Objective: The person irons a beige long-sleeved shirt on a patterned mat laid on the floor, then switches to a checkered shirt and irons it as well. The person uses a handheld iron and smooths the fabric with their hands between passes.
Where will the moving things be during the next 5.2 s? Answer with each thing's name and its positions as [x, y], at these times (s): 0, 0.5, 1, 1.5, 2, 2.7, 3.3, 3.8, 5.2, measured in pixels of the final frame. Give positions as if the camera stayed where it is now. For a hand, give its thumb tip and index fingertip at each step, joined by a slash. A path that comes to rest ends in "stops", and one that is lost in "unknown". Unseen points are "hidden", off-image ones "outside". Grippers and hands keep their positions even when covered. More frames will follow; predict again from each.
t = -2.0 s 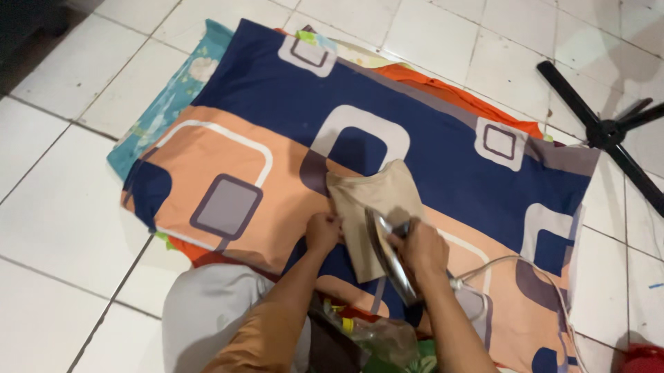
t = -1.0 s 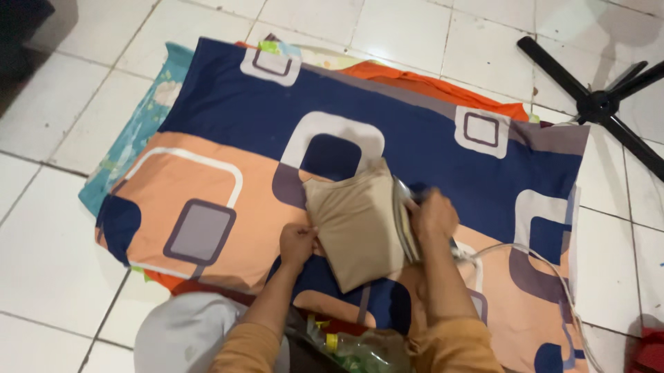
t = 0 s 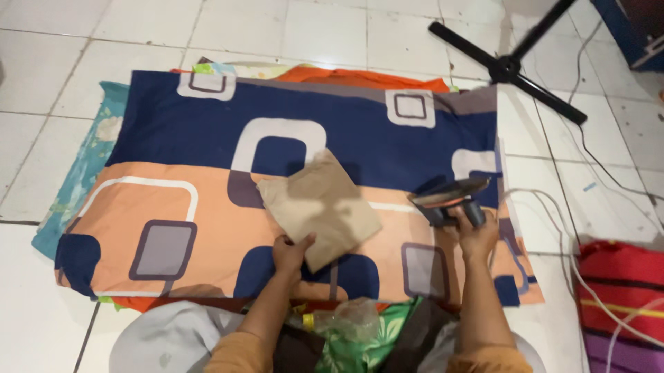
folded beige shirt: [320, 209] [310, 250] [411, 295] outside outside stops
left hand: [313, 233]/[301, 236] [289, 261]/[293, 255] [382, 293]/[385, 266] outside outside outside outside [497, 313]/[559, 316] [501, 342]/[538, 350]
right hand: [456, 210]/[469, 214] [360, 241]/[344, 246] [448, 306]/[448, 287] outside outside outside outside outside outside

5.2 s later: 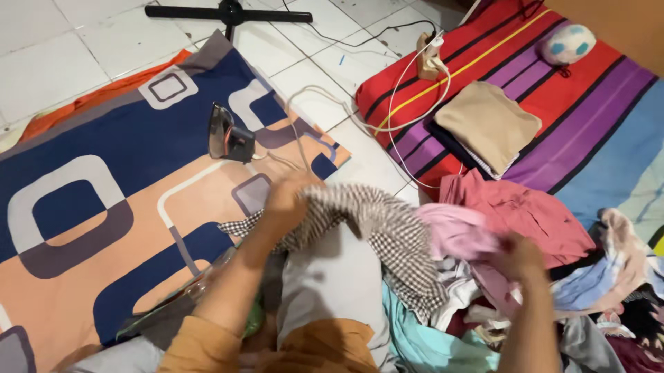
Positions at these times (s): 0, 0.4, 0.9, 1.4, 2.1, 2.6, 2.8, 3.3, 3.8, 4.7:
checkered shirt: [368, 228] [331, 211] [351, 211] [351, 205] [306, 196] [77, 203] [9, 245] outside outside [20, 323]
light pink garment: [459, 233] [463, 253] [463, 253] [463, 253] [463, 253] [463, 253] hidden hidden hidden hidden
left hand: [303, 197]/[321, 182] [369, 245]/[388, 237] [335, 236]/[348, 237] [318, 204]/[334, 198] [263, 172]/[276, 169] outside outside outside outside outside
right hand: [490, 258]/[504, 242] [400, 218]/[393, 209] [483, 207]/[482, 206] [411, 249]/[413, 243] [350, 186]/[346, 170] [288, 70]/[294, 73] [201, 101]/[204, 85] [75, 121]/[65, 114] [100, 317]/[85, 307] [122, 240]/[104, 242]

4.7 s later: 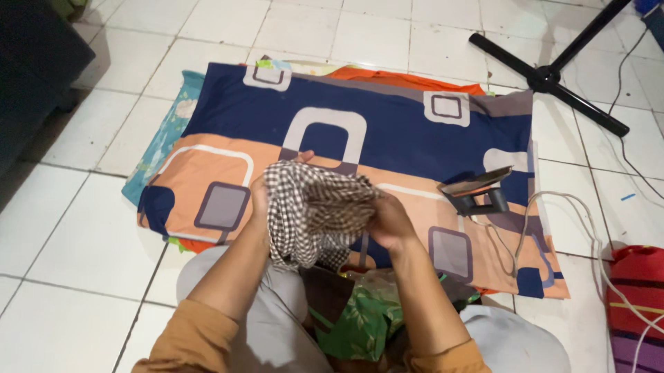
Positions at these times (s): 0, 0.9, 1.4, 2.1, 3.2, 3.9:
checkered shirt: [314, 210] [334, 227] [332, 228] [340, 221] [326, 203] [348, 184]
left hand: [287, 163]/[312, 149] [347, 207]/[364, 210] [347, 218]/[341, 210] [344, 221]/[353, 208] [261, 161]/[276, 172] [253, 135]/[242, 107]
right hand: [365, 194]/[353, 186] [372, 203]/[379, 190] [378, 196]/[383, 192] [364, 221]/[365, 197] [468, 163]/[478, 164] [447, 145]/[468, 172]

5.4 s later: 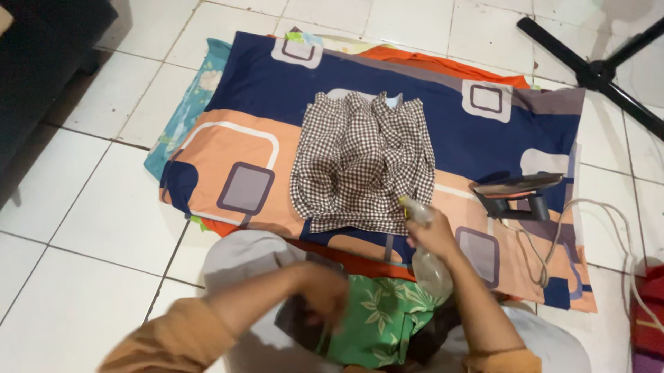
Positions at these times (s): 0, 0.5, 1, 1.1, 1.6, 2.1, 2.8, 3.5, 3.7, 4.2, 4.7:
checkered shirt: [363, 164] [363, 164] [363, 164] [363, 164] [360, 163] [370, 163] [342, 156] [280, 158] [296, 160] [329, 176] [334, 173]
clear spray bottle with yellow nozzle: [427, 257] [452, 244] [455, 221] [422, 223] [446, 228] [396, 289] [396, 289] [396, 289] [396, 289] [396, 289] hidden
green and brown leaf-patterned cloth: [379, 319] [381, 302] [394, 315] [395, 314] [379, 307] stops
left hand: [342, 330]/[341, 318] [468, 338]/[468, 333] [396, 315]/[400, 311] [364, 316]/[365, 310] [329, 231]/[331, 210] [326, 210]/[328, 210] [315, 185]/[316, 157] [256, 173]/[240, 154] [241, 181]/[236, 151] [332, 161]/[304, 144] [326, 170]/[325, 144]
right hand: [408, 224]/[403, 210] [421, 225]/[417, 219] [425, 199]/[419, 194] [397, 206]/[385, 188] [433, 206]/[435, 203] [405, 230]/[404, 226] [366, 251]/[374, 248] [382, 212]/[380, 210] [434, 216]/[432, 215] [446, 212]/[445, 228] [446, 206]/[447, 203]

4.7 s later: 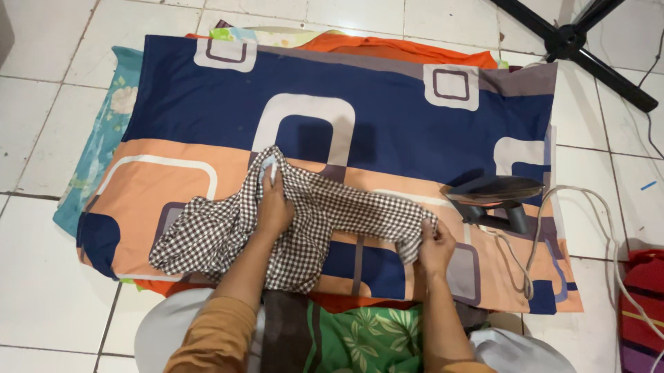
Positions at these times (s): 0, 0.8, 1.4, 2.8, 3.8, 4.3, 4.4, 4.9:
clothes iron: [493, 200] [493, 200] [445, 178] [472, 233] [498, 241] [480, 231] [482, 233] [365, 220]
checkered shirt: [285, 223] [274, 217] [274, 217] [275, 229] [315, 150] [309, 161] [310, 163] [308, 155]
left hand: [283, 202]/[277, 170] [344, 222]/[344, 183] [316, 236]/[309, 173] [311, 180]/[303, 158] [308, 204]/[308, 192] [302, 220]/[297, 232] [302, 221]/[301, 231] [298, 225]/[299, 231]
right hand: [423, 221]/[424, 215] [390, 222]/[406, 203] [446, 189]/[467, 173] [451, 222]/[474, 211] [440, 237]/[441, 212] [462, 214]/[490, 218] [462, 214]/[491, 220] [337, 218]/[360, 207]

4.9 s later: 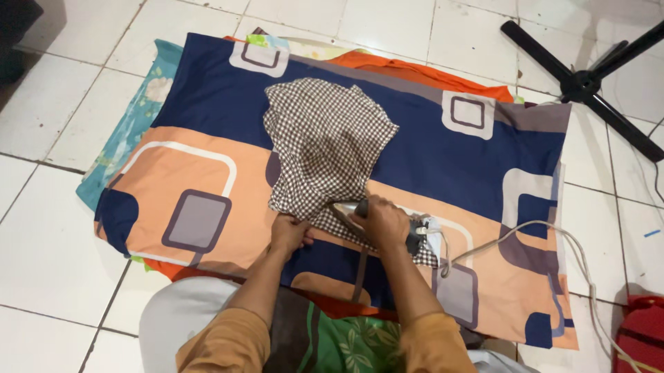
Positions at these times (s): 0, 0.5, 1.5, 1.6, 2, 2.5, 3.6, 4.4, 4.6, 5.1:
clothes iron: [373, 225] [378, 216] [491, 235] [491, 235] [491, 235] [491, 235] [491, 235] [491, 235] [485, 232] [373, 223]
checkered shirt: [327, 157] [327, 157] [335, 145] [336, 141] [300, 248] [220, 250] [240, 217] [245, 222] stops
left hand: [308, 223]/[308, 229] [307, 221]/[309, 226] [313, 49]/[312, 43] [315, 38]/[324, 26] [281, 72]/[309, 70] [87, 152]/[96, 130] [331, 233]/[330, 216] [330, 248]/[332, 192] [324, 238]/[318, 184] [320, 246]/[318, 179]
right hand: [348, 218]/[371, 211] [355, 212]/[370, 188] [381, 240]/[378, 236] [412, 213]/[417, 211] [319, 310]/[332, 307] [388, 256]/[391, 248] [425, 246]/[423, 259] [443, 217]/[449, 200] [474, 219]/[499, 215] [351, 212]/[369, 202]

